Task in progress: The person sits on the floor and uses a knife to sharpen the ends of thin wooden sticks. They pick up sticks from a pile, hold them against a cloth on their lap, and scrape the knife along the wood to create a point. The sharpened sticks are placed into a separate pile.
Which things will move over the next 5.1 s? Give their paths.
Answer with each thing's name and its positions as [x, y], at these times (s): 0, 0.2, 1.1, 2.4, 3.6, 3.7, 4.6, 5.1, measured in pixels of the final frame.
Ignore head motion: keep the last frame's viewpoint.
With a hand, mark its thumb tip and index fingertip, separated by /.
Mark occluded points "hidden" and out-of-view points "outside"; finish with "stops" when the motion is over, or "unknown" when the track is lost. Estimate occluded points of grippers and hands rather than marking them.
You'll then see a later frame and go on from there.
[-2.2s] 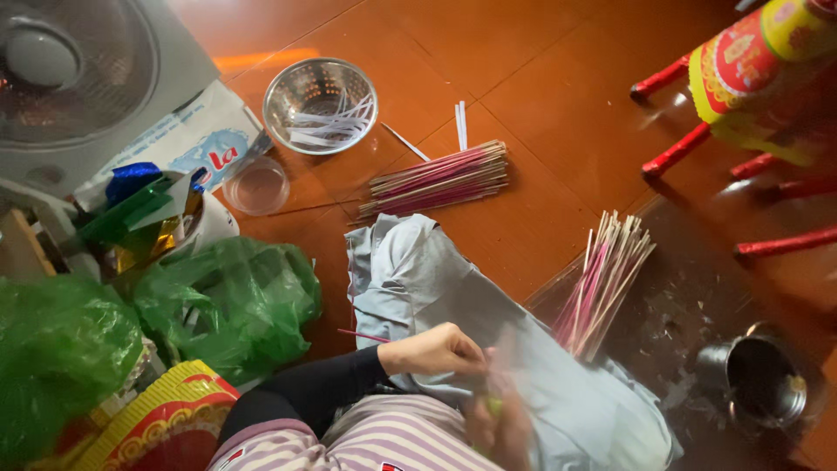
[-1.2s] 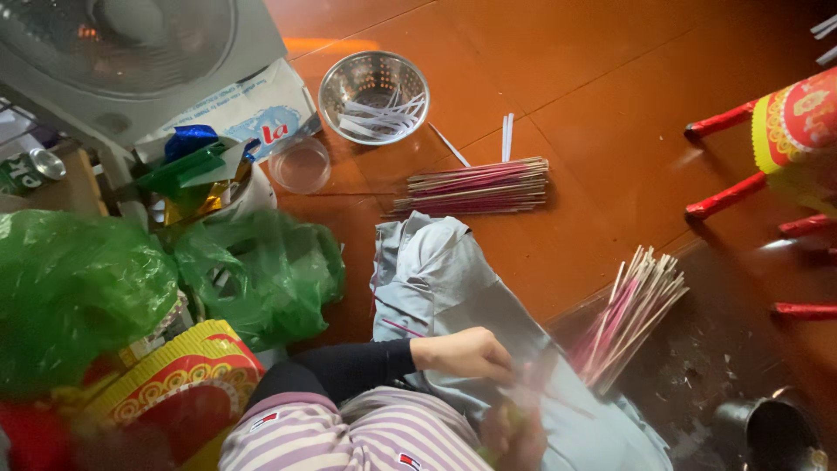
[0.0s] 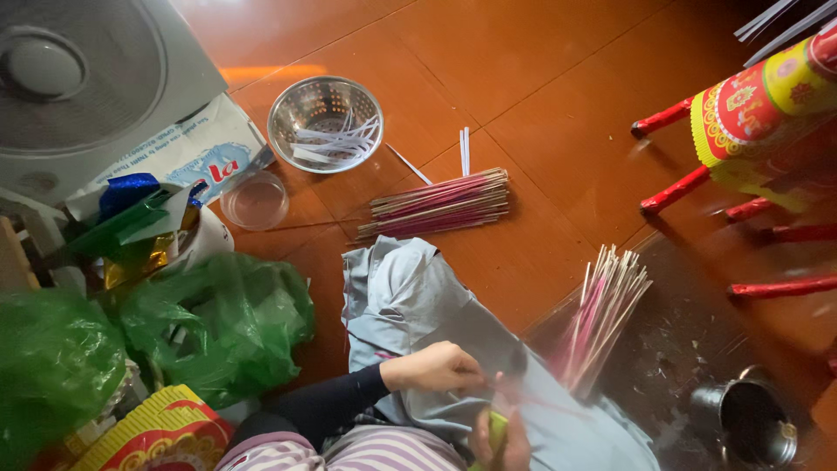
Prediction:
thin pink wooden stick: [484, 385] [487, 386] [493, 393] [501, 392] [516, 398] [525, 396] [529, 398] [535, 405]
left hand: [479, 383]/[479, 387] [478, 383]/[475, 386] [488, 390]/[481, 394] [482, 387]/[479, 386] [495, 389]/[486, 391] [498, 390]/[489, 390] [482, 392]/[485, 393] [490, 398]/[489, 396]
right hand: [522, 408]/[501, 377] [525, 410]/[505, 378] [511, 408]/[487, 378] [525, 410]/[494, 381] [515, 402]/[483, 396] [523, 403]/[504, 380] [531, 411]/[503, 380] [514, 410]/[494, 383]

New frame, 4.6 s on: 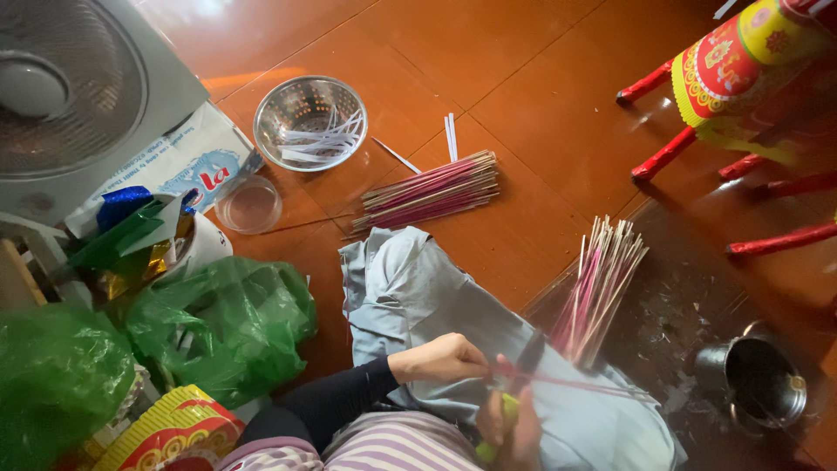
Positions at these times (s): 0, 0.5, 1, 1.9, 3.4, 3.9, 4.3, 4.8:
thin pink wooden stick: [528, 375] [535, 381] [557, 388] [563, 382] stops
right hand: [532, 388]/[503, 360] [515, 389]/[496, 365] [530, 388]/[500, 361] [518, 381]/[498, 356] [517, 381]/[494, 360] [518, 380]/[489, 371] [518, 381]/[491, 414] [520, 385]/[494, 368]

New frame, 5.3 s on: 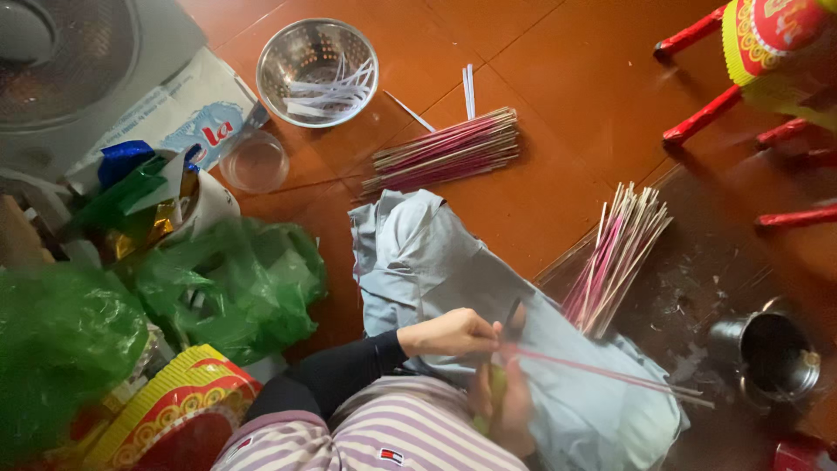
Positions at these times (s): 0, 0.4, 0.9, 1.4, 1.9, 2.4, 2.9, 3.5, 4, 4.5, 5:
knife with yellow-green handle: [500, 362] [506, 363] [496, 361] [511, 353] [586, 326] [594, 317] [587, 318] [574, 314] [561, 315] [542, 318] [524, 318]
thin pink wooden stick: [588, 369] [620, 385] [595, 343] [559, 241] [605, 248] hidden hidden hidden hidden hidden hidden
thin pale wooden stick: hidden hidden hidden hidden hidden hidden hidden [457, 173] [438, 297] [414, 311] [402, 301]
left hand: [493, 347]/[481, 351] [497, 344]/[490, 351] [523, 350]/[533, 344] [546, 275]/[551, 276] [500, 266]/[501, 257] [482, 155]/[481, 152] [474, 182]/[477, 173] [499, 202]/[516, 194] [498, 314]/[503, 310] [505, 323]/[513, 318] [497, 325]/[501, 321]
right hand: [516, 363]/[485, 359] [520, 365]/[502, 349] [506, 352]/[488, 350] [517, 338]/[500, 324] [569, 326]/[568, 331] [583, 312]/[594, 319] [574, 311]/[583, 303] [561, 308]/[566, 297] [538, 318]/[535, 315] [522, 321]/[518, 319] [511, 323]/[508, 320]

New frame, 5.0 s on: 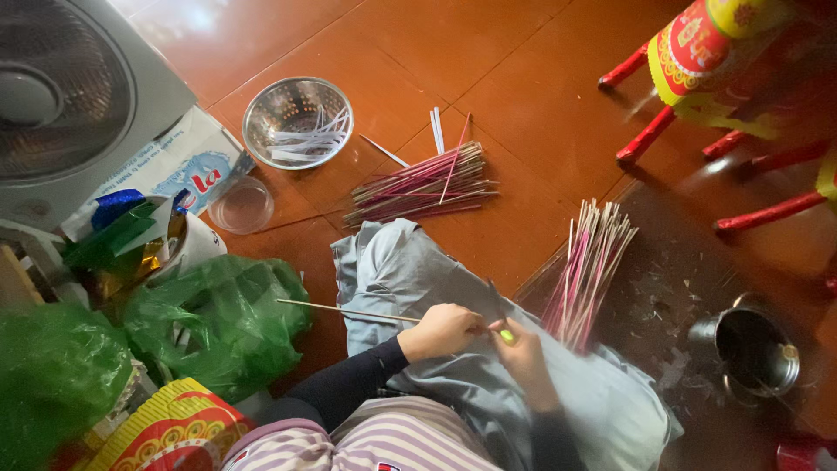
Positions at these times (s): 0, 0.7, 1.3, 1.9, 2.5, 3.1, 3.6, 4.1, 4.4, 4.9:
knife with yellow-green handle: [504, 327] [499, 326] [497, 329] [499, 328] [510, 328] [519, 339] [523, 347] [514, 342] [509, 345] [495, 381]
thin pale wooden stick: [386, 317] [355, 320] [345, 315] [347, 317] [356, 312] [409, 298] [461, 266] [456, 265] [438, 269] [420, 321]
left hand: [477, 334]/[481, 331] [450, 302]/[450, 302] [439, 288]/[439, 286] [441, 289]/[438, 288] [459, 290]/[459, 288] [490, 303]/[495, 295] [499, 312]/[509, 306] [497, 313]/[504, 306] [487, 319]/[492, 311] [465, 353]/[470, 352]
right hand: [492, 333]/[489, 330] [491, 327]/[494, 329] [489, 330]/[491, 329] [490, 330]/[499, 312] [502, 335]/[495, 336] [525, 342]/[514, 313] [536, 360]/[519, 320] [526, 347]/[500, 325] [513, 357]/[503, 322] [502, 383]/[494, 357]

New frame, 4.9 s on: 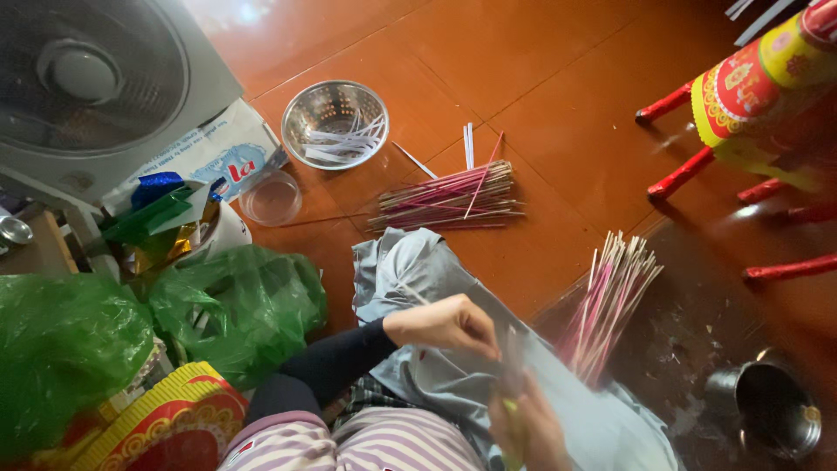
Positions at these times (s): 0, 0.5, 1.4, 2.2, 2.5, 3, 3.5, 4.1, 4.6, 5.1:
knife with yellow-green handle: [511, 390] [501, 423] [486, 377] [536, 351] [525, 357] [524, 372] [521, 385] [521, 385] [520, 381] [512, 377]
thin pale wooden stick: [447, 321] [429, 353] [427, 357] [439, 328] [442, 331] [446, 311] [445, 306] [443, 308] [445, 311] [439, 316]
left hand: [490, 357]/[494, 356] [482, 396]/[481, 395] [474, 369]/[471, 367] [494, 328]/[504, 328] [495, 334]/[503, 332] [500, 342]/[507, 336] [500, 356]/[505, 350] [499, 360]/[506, 354] [504, 361]/[508, 356] [499, 359]/[501, 354]
right hand: [519, 393]/[512, 367] [515, 424]/[498, 393] [488, 399]/[499, 361] [539, 354]/[531, 321] [536, 360]/[519, 328] [536, 373]/[506, 357] [531, 394]/[509, 372] [531, 389]/[517, 379] [532, 386]/[526, 376] [524, 377]/[521, 349]

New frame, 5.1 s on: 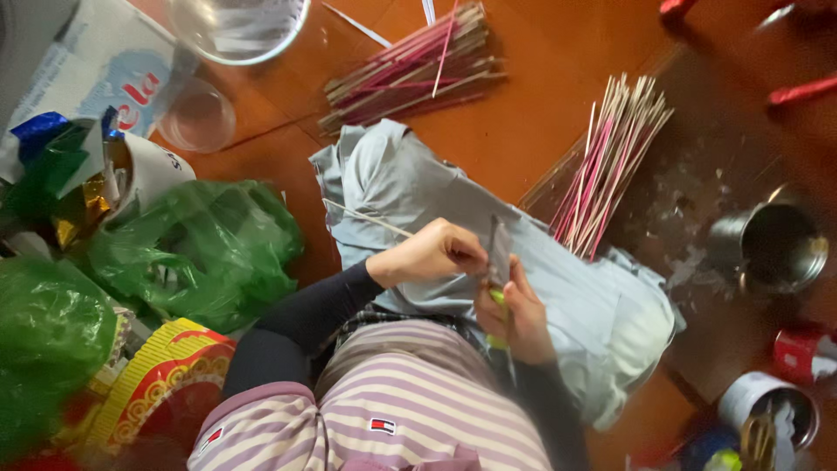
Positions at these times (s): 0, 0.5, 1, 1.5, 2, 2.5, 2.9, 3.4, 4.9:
knife with yellow-green handle: [497, 284] [500, 292] [489, 286] [504, 292] [521, 295] [504, 291] [509, 283] [511, 286] [515, 290]
thin pale wooden stick: [408, 235] [412, 249] [414, 258] [441, 265] [474, 270] [488, 273] [512, 271] [559, 281] [659, 297]
left hand: [480, 270]/[482, 264] [478, 278]/[467, 279] [476, 277]/[472, 280] [478, 277]/[477, 281] [478, 280]/[477, 279] [475, 272]/[473, 276] [477, 269]/[479, 270] [479, 266]/[471, 272] [483, 265]/[482, 270]
right hand: [509, 283]/[504, 252] [518, 292]/[485, 254] [502, 287]/[474, 259] [522, 285]/[490, 252] [543, 293]/[511, 255] [523, 288]/[493, 259] [527, 279]/[497, 255] [531, 281]/[498, 253] [533, 281]/[508, 250]

